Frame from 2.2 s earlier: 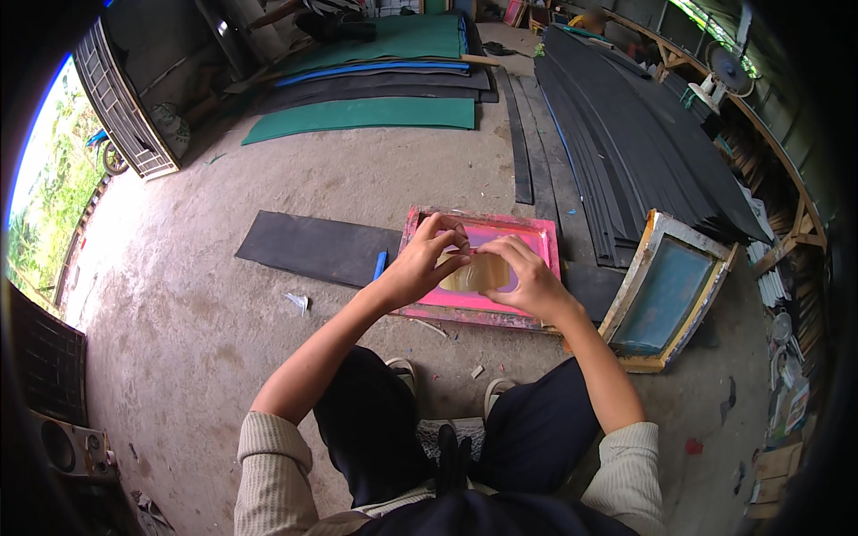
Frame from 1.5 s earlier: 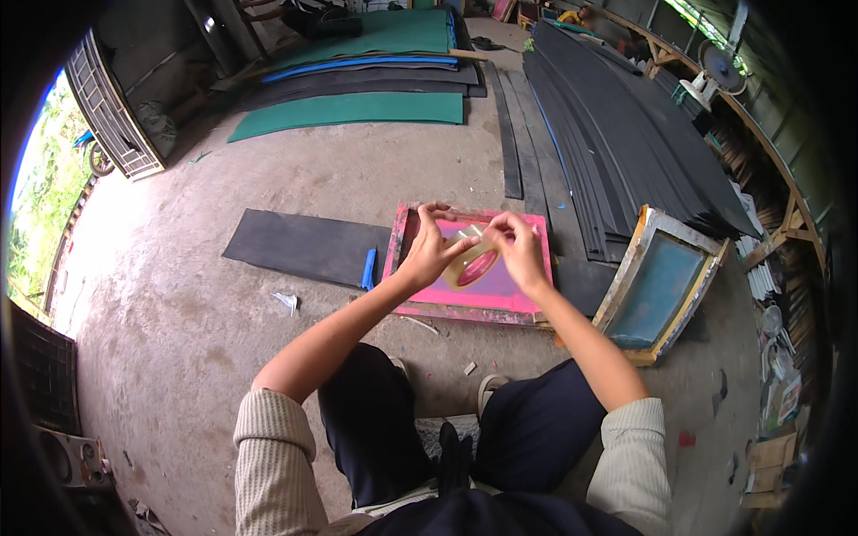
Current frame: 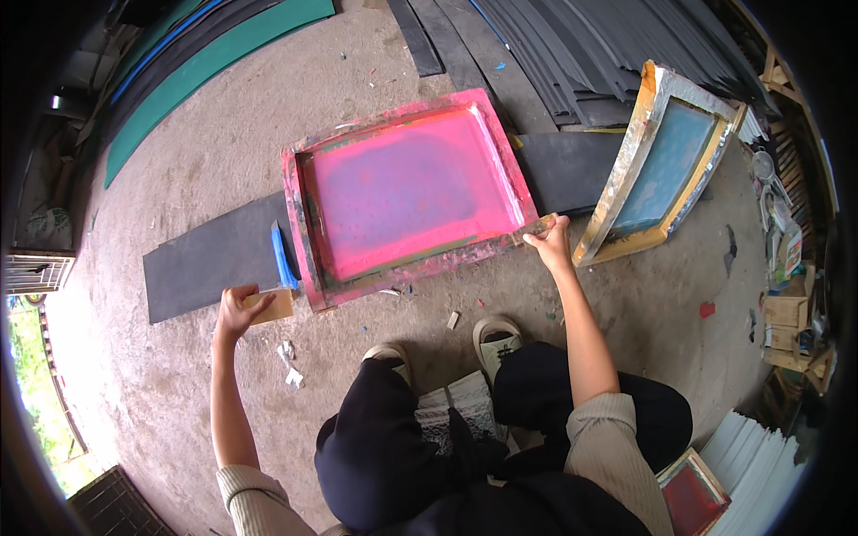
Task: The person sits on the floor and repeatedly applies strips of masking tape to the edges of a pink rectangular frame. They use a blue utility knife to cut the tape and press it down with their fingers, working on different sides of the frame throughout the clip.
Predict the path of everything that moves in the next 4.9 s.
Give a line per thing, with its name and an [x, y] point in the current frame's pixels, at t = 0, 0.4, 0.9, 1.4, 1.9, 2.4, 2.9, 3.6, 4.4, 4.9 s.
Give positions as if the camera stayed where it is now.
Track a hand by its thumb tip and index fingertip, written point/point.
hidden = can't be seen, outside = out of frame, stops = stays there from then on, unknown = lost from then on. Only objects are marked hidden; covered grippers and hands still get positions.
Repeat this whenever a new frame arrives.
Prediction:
roll of clear yellowish tape: [269, 306] [269, 304] [293, 299] [299, 304] [301, 307] [301, 308] [305, 304] [299, 315] [244, 277] [248, 274]
blue utility knife: [283, 256] [283, 256] [283, 256] [283, 256] [281, 254] [297, 238] [338, 307] [347, 265] [276, 258] [276, 258]
strip of clear tape: hidden hidden hidden hidden hidden hidden hidden [354, 299] [354, 299] [424, 267]
left hand: [272, 294]/[251, 300] [268, 289]/[251, 297] [291, 288]/[280, 289] [298, 291]/[290, 289] [296, 294]/[288, 302] [296, 292]/[288, 299] [297, 289]/[290, 299] [288, 294]/[287, 296] [263, 291]/[248, 282] [346, 286]/[342, 270]
right hand: [525, 234]/[549, 222] [522, 231]/[549, 218] [538, 231]/[564, 213] [367, 305]/[353, 271] [292, 269]/[290, 245] [300, 251]/[313, 238] [340, 324]/[353, 300] [351, 281]/[363, 263] [311, 260]/[302, 239] [524, 231]/[520, 219]

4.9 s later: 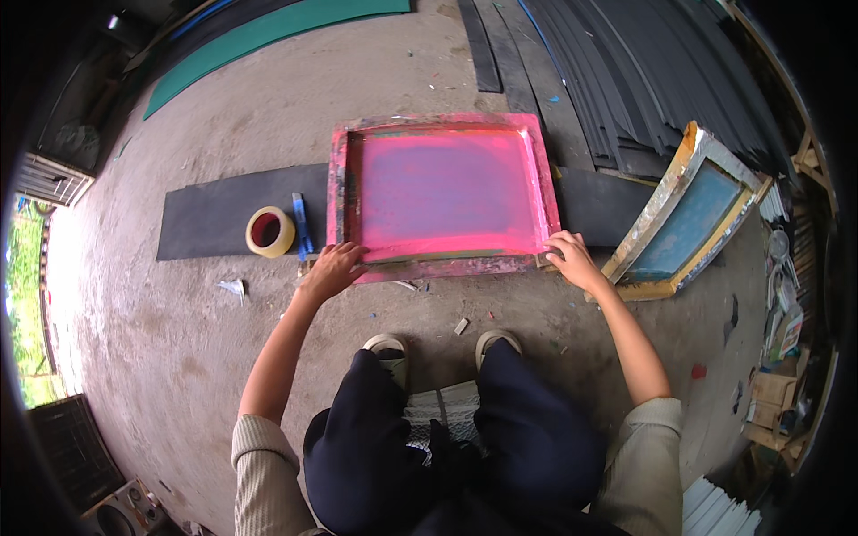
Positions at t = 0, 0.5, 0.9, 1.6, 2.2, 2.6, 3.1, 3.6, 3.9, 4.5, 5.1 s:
strip of clear tape: [449, 265] [447, 263] [447, 267] [408, 297] [442, 296] [442, 284] [459, 240] [447, 250] stops
left hand: [365, 270]/[364, 254] [356, 268]/[354, 261] [349, 275]/[345, 268] [260, 249]/[240, 204] [256, 238]/[253, 221] [262, 238]/[238, 196] [300, 238]/[296, 226] [341, 263]/[338, 260] [339, 263]/[337, 258] [345, 263]/[342, 256] [345, 263]/[347, 256]
right hand: [545, 256]/[542, 244] [533, 257]/[536, 254] [551, 255]/[551, 249] [624, 239]/[617, 217] [637, 216]/[640, 214] [638, 214]/[641, 206] [605, 216]/[607, 213] [553, 250]/[553, 248] [548, 252]/[549, 247] [542, 248]/[544, 247] [540, 250]/[542, 249]

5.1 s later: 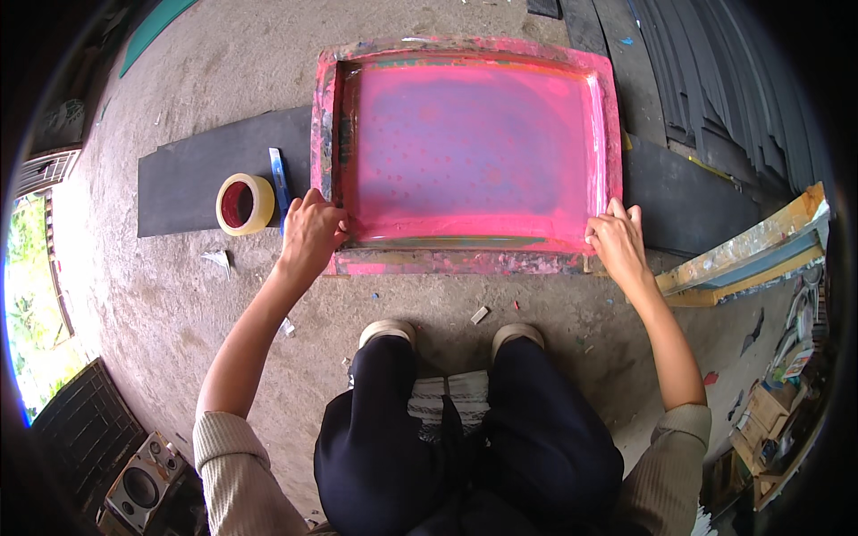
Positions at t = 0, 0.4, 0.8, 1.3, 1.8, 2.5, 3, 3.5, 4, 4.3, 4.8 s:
left hand: [341, 235]/[343, 226] [342, 234]/[345, 225] [342, 235]/[345, 225] [341, 237]/[341, 229] [339, 227]/[340, 217] [516, 259]/[556, 246] [548, 252]/[576, 254] [542, 254]/[579, 255] [539, 256]/[575, 250] [537, 258]/[566, 256] [556, 272]/[583, 251]
right hand: [591, 237]/[595, 237] [591, 238]/[594, 236] [593, 237]/[593, 234] [591, 238]/[589, 232] [598, 229]/[594, 206] [602, 213]/[622, 186] stops

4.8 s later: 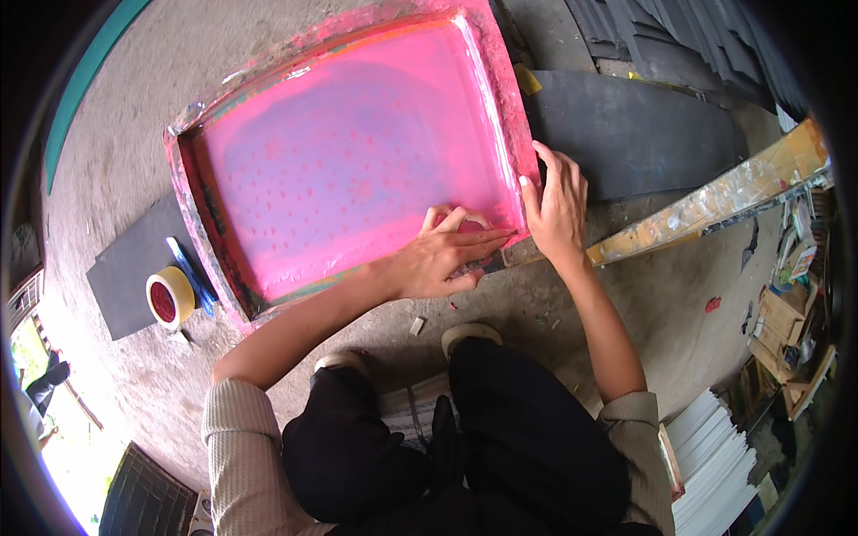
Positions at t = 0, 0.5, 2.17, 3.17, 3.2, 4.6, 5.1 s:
left hand: [476, 270]/[506, 234] [488, 261]/[508, 230] [235, 290]/[209, 270] [230, 278]/[214, 256] [230, 278]/[214, 256] [232, 279]/[217, 259] [237, 280]/[222, 260]

